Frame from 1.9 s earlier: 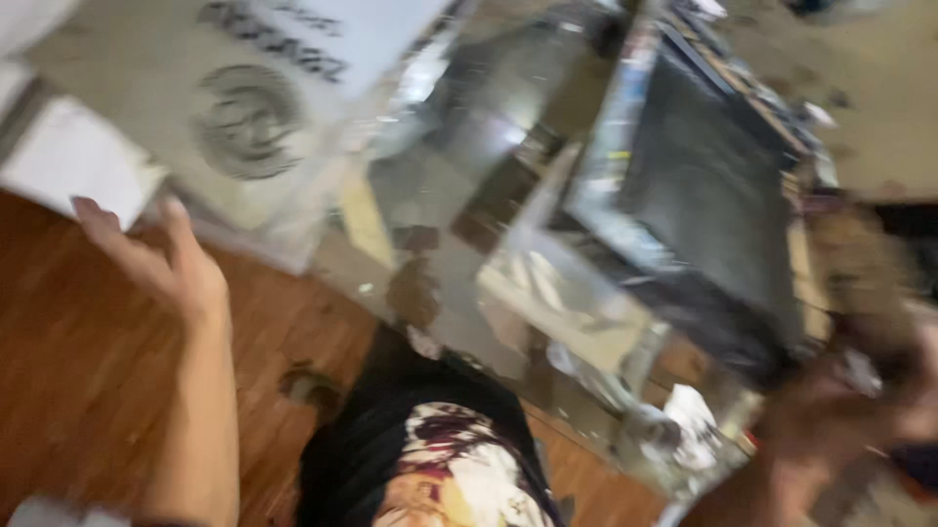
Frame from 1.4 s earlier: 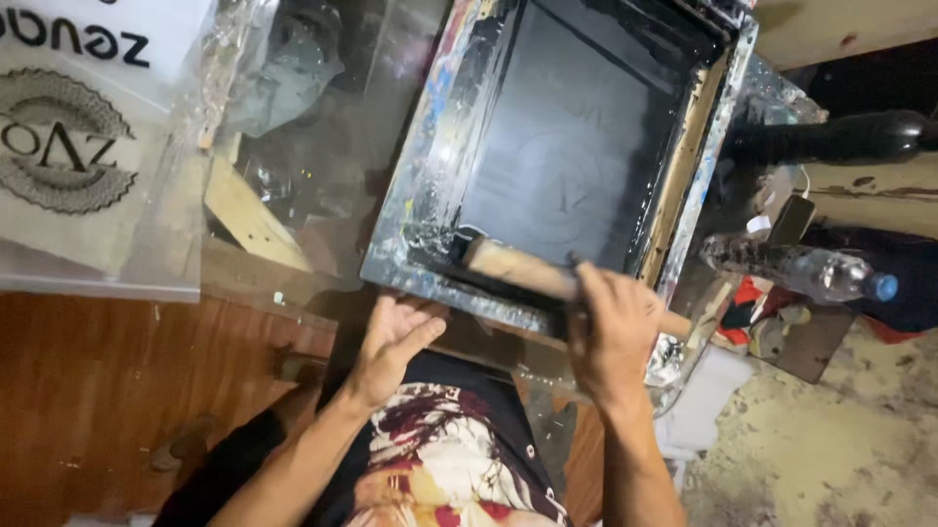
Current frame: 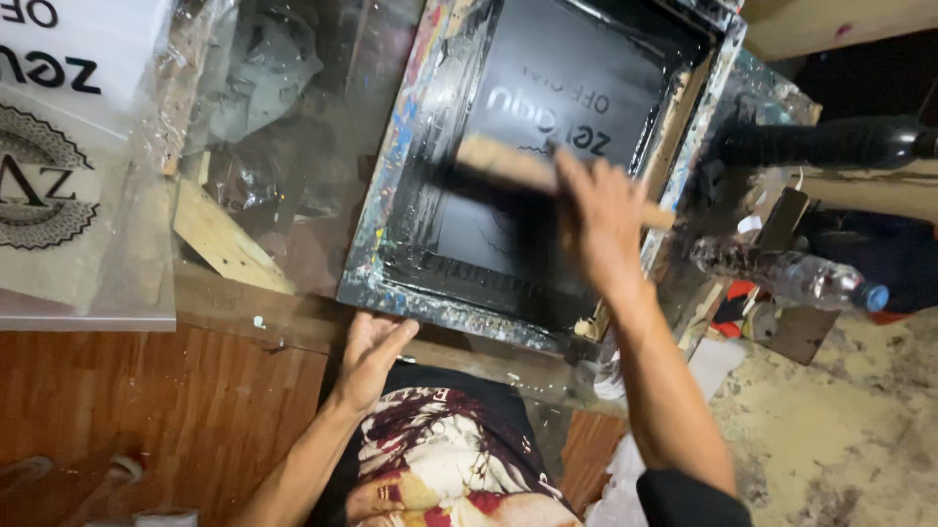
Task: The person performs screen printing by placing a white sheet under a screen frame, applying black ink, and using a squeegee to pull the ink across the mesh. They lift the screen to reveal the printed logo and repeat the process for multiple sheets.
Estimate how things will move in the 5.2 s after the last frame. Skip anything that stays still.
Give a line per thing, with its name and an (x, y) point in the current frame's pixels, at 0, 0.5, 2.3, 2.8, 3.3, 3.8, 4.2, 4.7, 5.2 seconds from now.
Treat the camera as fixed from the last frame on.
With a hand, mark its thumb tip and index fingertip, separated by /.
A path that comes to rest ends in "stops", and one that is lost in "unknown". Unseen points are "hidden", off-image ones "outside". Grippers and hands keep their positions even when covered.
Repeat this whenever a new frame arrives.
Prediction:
wooden squeegee: (561, 183) (524, 260) outside outside (937, 71) (714, 274) (574, 309) (575, 165) outside
paint-stained screen printing frame: (545, 161) (540, 158) (687, 114) (704, 116) (674, 116) (596, 147) (549, 165) (547, 152) (528, 135)
clear plastic sheet with logo: hidden hidden (504, 203) (514, 190) (399, 175) (106, 160) (45, 236) hidden hidden
left hand: (401, 336)/(389, 313) (407, 312)/(397, 300) (391, 267)/(381, 252) (417, 267)/(402, 239) (241, 265)/(242, 215) (39, 313)/outside (423, 373)/(389, 315) (423, 358)/(400, 335) (418, 347)/(392, 338)
right hand: (562, 206)/(556, 162) (518, 277)/(517, 239) outside outside outside/(920, 280) (757, 321)/(809, 321) (580, 325)/(570, 281) (579, 176)/(574, 133) (628, 16)/outside

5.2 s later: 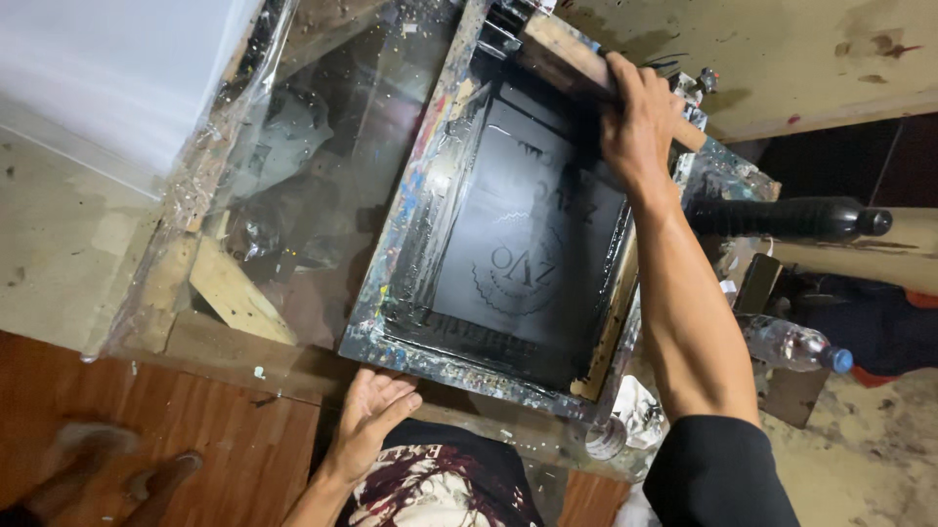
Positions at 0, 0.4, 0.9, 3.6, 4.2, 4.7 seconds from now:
wooden squeegee: (611, 82) (571, 190) (521, 315) (875, 149) (769, 291) (544, 353)
paint-stained screen printing frame: (520, 205) (536, 222) (530, 217) (660, 184) (591, 231) (547, 225)
clear plastic sheet with logo: hidden hidden hidden (502, 254) (247, 210) (233, 252)
left hand: (413, 400)/(387, 390) (411, 395)/(381, 391) (401, 361)/(389, 350) (408, 328)/(419, 315) (128, 345)/outside (421, 416)/(404, 362)
right hand: (606, 110)/(609, 57) (578, 213)/(565, 167) (517, 336)/(519, 292) (889, 296)/(900, 277) (816, 336)/(869, 341) (556, 376)/(550, 337)

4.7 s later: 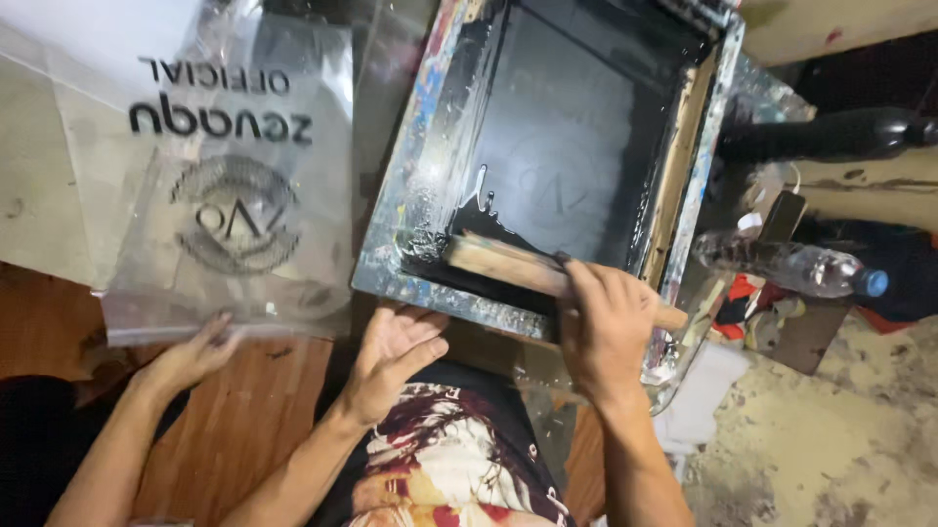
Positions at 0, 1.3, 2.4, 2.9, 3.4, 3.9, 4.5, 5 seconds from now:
wooden squeegee: (561, 284) (543, 229) (632, 294) (923, 117) (922, 87) (931, 119) (696, 265) (624, 129)
paint-stained screen printing frame: (564, 154) (547, 145) (590, 133) (648, 113) (653, 113) (649, 125) (598, 142) (550, 138)
clear plastic sheet with logo: (483, 280) (483, 280) (483, 280) (483, 280) (517, 213) (521, 217) (268, 199) (128, 339)
left hand: (434, 353)/(416, 301) (416, 306)/(404, 300) (470, 375)/(445, 306) (417, 267)/(388, 231) (428, 267)/(428, 247) (411, 254)/(412, 244) (168, 303)/(53, 296) (421, 330)/(395, 323)
right hand: (573, 307)/(568, 267) (540, 242)/(535, 215) (682, 297)/(714, 279) outside/(912, 263) outside (937, 199)/outside (747, 299)/(786, 300) (630, 148)/(641, 112)

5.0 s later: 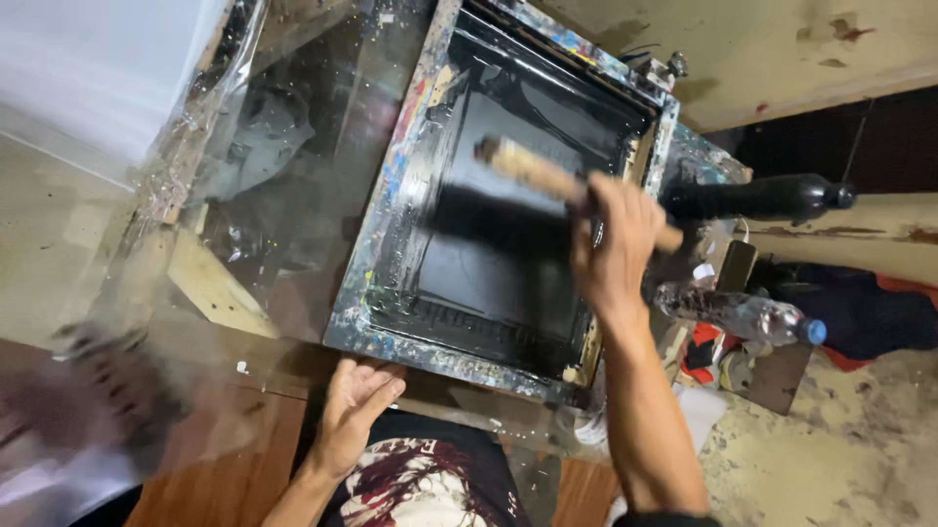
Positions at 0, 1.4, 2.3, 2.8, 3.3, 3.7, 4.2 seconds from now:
wooden squeegee: (575, 195) (520, 251) (576, 295) (697, 202) (834, 97) (930, 239) (821, 183)
paint-stained screen printing frame: (513, 198) (516, 209) (525, 211) (585, 171) (637, 137) (616, 174) (599, 185)
clear plastic sheet with logo: hidden hidden hidden (474, 253) (470, 244) (496, 282) (359, 224)
left hand: (394, 386)/(368, 379) (392, 359)/(384, 356) (427, 420)/(417, 390) (382, 320)/(349, 273) (385, 309)/(381, 304) (413, 326)/(413, 317) (208, 304)/(170, 268)
right hand: (581, 211)/(588, 181) (512, 277)/(517, 230) (612, 303)/(628, 266) unknown

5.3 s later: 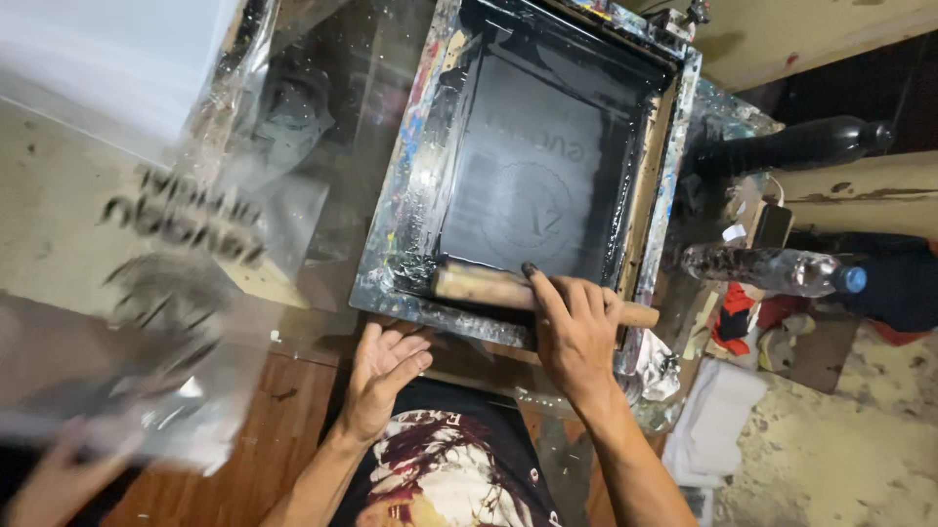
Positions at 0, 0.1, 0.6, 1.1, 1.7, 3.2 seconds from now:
wooden squeegee: (542, 296) (547, 269) (591, 77) (527, 266) (561, 127) (926, 50)
paint-stained screen printing frame: (535, 176) (532, 169) (526, 170) (528, 173) (530, 169) (673, 82)
left hand: (423, 359)/(388, 350) (425, 359)/(391, 348) (417, 344)/(380, 344) (408, 326)/(400, 320) (412, 327)/(412, 339) (412, 279)/(409, 274)
right hand: (543, 309)/(533, 268) (550, 280)/(540, 236) (586, 107)/(586, 47) (521, 289)/(517, 240) (549, 154)/(564, 100) outside/(917, 173)

